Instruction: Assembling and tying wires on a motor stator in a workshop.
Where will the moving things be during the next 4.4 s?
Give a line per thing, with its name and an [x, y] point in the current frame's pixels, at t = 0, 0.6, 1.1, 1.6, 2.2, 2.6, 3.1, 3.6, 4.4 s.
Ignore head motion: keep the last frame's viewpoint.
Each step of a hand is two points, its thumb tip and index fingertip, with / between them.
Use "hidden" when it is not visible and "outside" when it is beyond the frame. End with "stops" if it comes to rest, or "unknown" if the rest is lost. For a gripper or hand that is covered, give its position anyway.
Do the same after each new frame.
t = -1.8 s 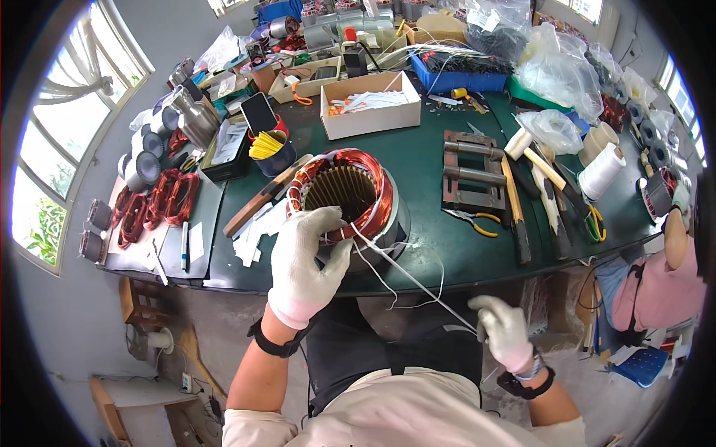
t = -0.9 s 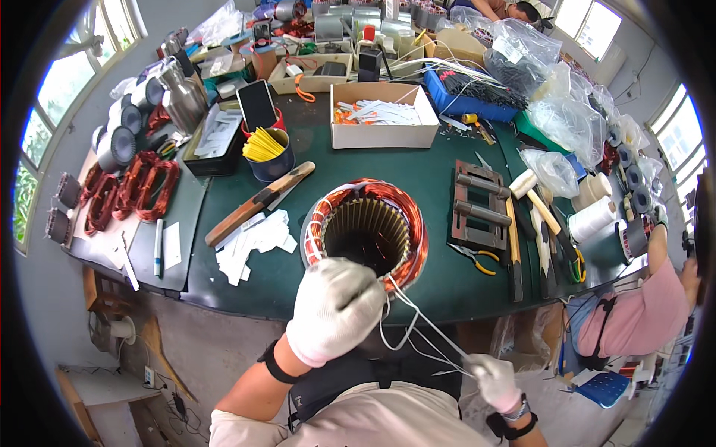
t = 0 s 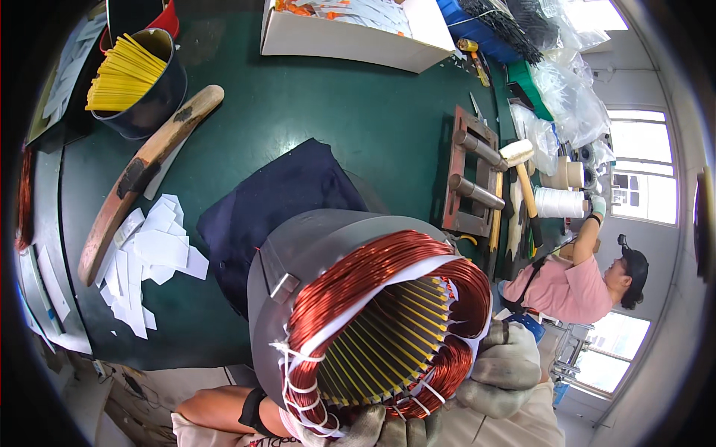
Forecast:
motor stator with copper windings: [375, 324] [368, 315] [364, 306] [367, 308] [353, 302] [354, 301] [350, 310] [350, 294] [367, 304]
white lacing string: hidden hidden hidden hidden hidden hidden [457, 394] [476, 404] [402, 347]
left hand: [388, 413]/[400, 407] [407, 413]/[423, 404] [413, 405]/[426, 408] [403, 423]/[411, 413] [399, 411]/[415, 407] [412, 400]/[442, 390] [409, 396]/[417, 390] [382, 390]/[425, 379] [343, 364]/[403, 362]
right hand: [443, 390]/[460, 387] [439, 369]/[455, 371] [446, 380]/[444, 377] [449, 372]/[451, 374] [446, 377]/[451, 373] [445, 415]/[424, 412] [537, 431]/[505, 423] [508, 418]/[469, 406] [402, 345]/[409, 343]

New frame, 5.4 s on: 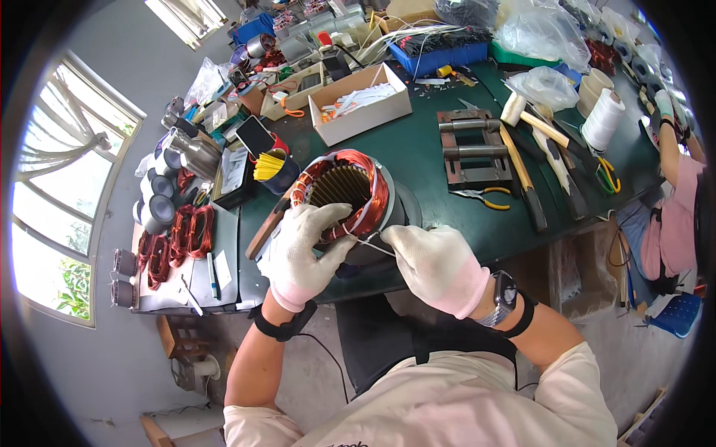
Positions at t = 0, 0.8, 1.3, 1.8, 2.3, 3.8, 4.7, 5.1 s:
white lacing string: [365, 242] [403, 268] [376, 238] [397, 264] [409, 266] [392, 252] [370, 246] [378, 262]
thin metal lacing needle: [377, 248] [380, 244] [381, 241] hidden hidden [422, 198] [425, 220] [427, 249]
left hand: [350, 239]/[344, 211] [341, 236]/[325, 170] [349, 239]/[354, 217] [352, 243]/[356, 219] [354, 248]/[363, 228] [365, 267]/[376, 239] [368, 240]/[368, 226] [372, 250]/[362, 221]
right hand: [397, 250]/[393, 241] [352, 228]/[344, 180] [396, 254]/[390, 243] [521, 351]/[490, 348] [551, 316]/[551, 315] [403, 238]/[377, 222] [394, 238]/[389, 251] [395, 262]/[395, 270]

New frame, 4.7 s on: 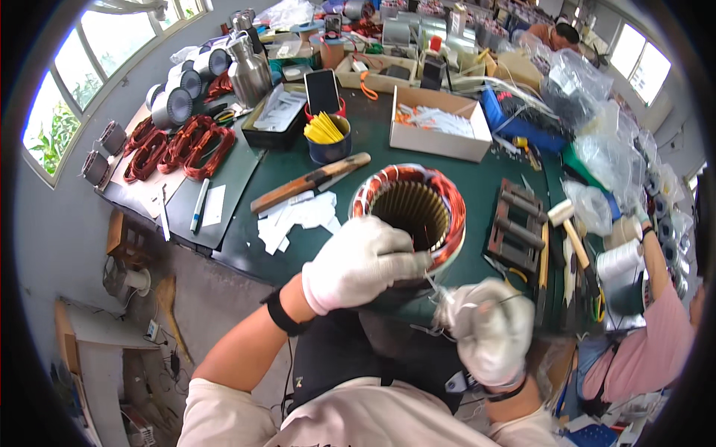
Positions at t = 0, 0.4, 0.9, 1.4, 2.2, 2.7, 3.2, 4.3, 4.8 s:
motor stator with copper windings: [407, 218] [410, 228] [418, 229] [414, 221] [409, 222] [405, 222] [409, 222] [404, 219] [411, 219]
white lacing string: [439, 295] [430, 309] [432, 286] [403, 283] [413, 288] [429, 316] [427, 284] [423, 303] [407, 324]
thin metal lacing needle: [506, 299] [482, 319] [475, 290] [414, 288] [413, 276] hidden hidden hidden [497, 316]
left hand: [411, 274]/[423, 262] [413, 286]/[427, 259] [390, 253]/[397, 228] [390, 258]/[406, 217] [391, 260]/[414, 218] [401, 269]/[422, 249] [406, 269]/[426, 252] [402, 275]/[419, 252] [405, 280]/[417, 253]
right hand: [475, 304]/[449, 306] [454, 320]/[435, 321] [480, 310]/[486, 280] [408, 296]/[417, 275] [427, 304]/[428, 287] [483, 393]/[464, 385] [502, 388]/[503, 383] [438, 313]/[419, 292] [468, 308]/[442, 313]

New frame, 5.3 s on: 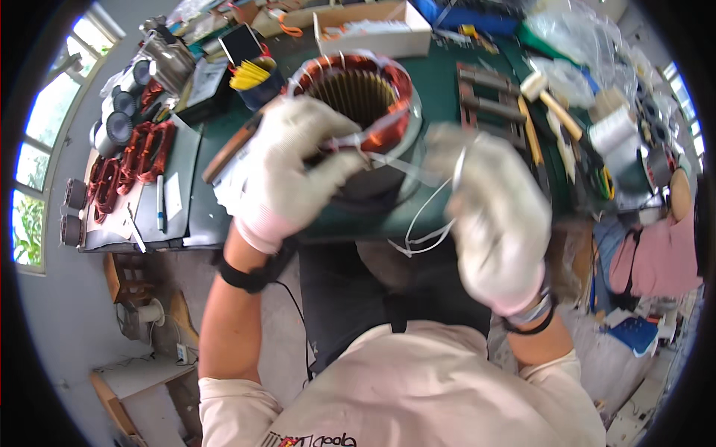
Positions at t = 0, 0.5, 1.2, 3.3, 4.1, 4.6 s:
motor stator with copper windings: [354, 114] [362, 121] [356, 113] [353, 110] [376, 137] [354, 114]
white lacing string: [423, 201] [405, 185] [382, 189] [435, 213] [450, 144] [418, 172]
thin metal lacing needle: hidden hidden [378, 159] hidden [492, 89] [491, 159]
left hand: [342, 159]/[346, 130] [339, 153]/[361, 124] [335, 158]/[351, 112] [391, 176]/[408, 131] [419, 168]/[416, 134] [385, 184]/[409, 146]
right hand: [438, 194]/[430, 162] [398, 139]/[383, 117] [406, 189]/[403, 173] [537, 284]/[537, 283] [459, 104]/[465, 115] [458, 161]/[442, 160]

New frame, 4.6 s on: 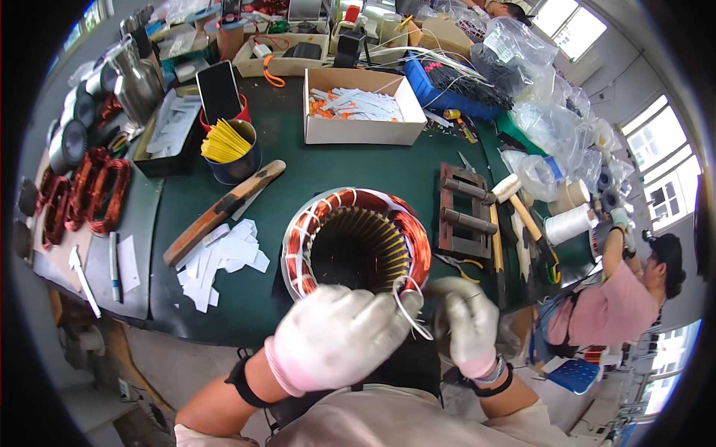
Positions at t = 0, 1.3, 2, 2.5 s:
white lacing string: [409, 311] [401, 369] [403, 359] [373, 317]
thin metal lacing needle: [472, 296] hidden hidden [370, 312]
left hand: [383, 327]/[411, 299] [359, 313]/[377, 290] [344, 300]/[355, 283] [343, 302]/[357, 279]
right hand: [443, 296]/[426, 288] [459, 365]/[428, 366] [412, 403]/[422, 384] [384, 324]/[390, 310]

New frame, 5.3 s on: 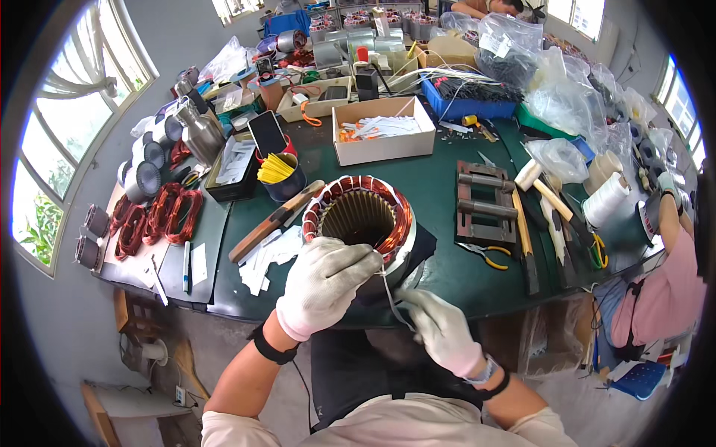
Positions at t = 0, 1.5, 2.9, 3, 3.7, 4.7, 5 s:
motor stator with copper windings: [359, 226] [370, 224] [372, 225] [372, 226] [367, 222] [367, 227] [381, 244]
white lacing string: [389, 296] [400, 345] [418, 321] [419, 321] [417, 303] [429, 298] [445, 302]
thin metal lacing needle: hidden [395, 288] hidden hidden [412, 266] hidden hidden
left hand: [361, 280]/[378, 260] [386, 262]/[380, 245] [362, 270]/[369, 197] [362, 271]/[368, 203] [369, 275]/[383, 256] [393, 289]/[406, 269] [407, 302]/[419, 277]
right hand: [414, 308]/[403, 296] [385, 317]/[384, 322] [395, 267]/[397, 213] [388, 265]/[383, 221] [432, 301]/[432, 273] [465, 303]/[456, 292] [443, 334]/[431, 332]

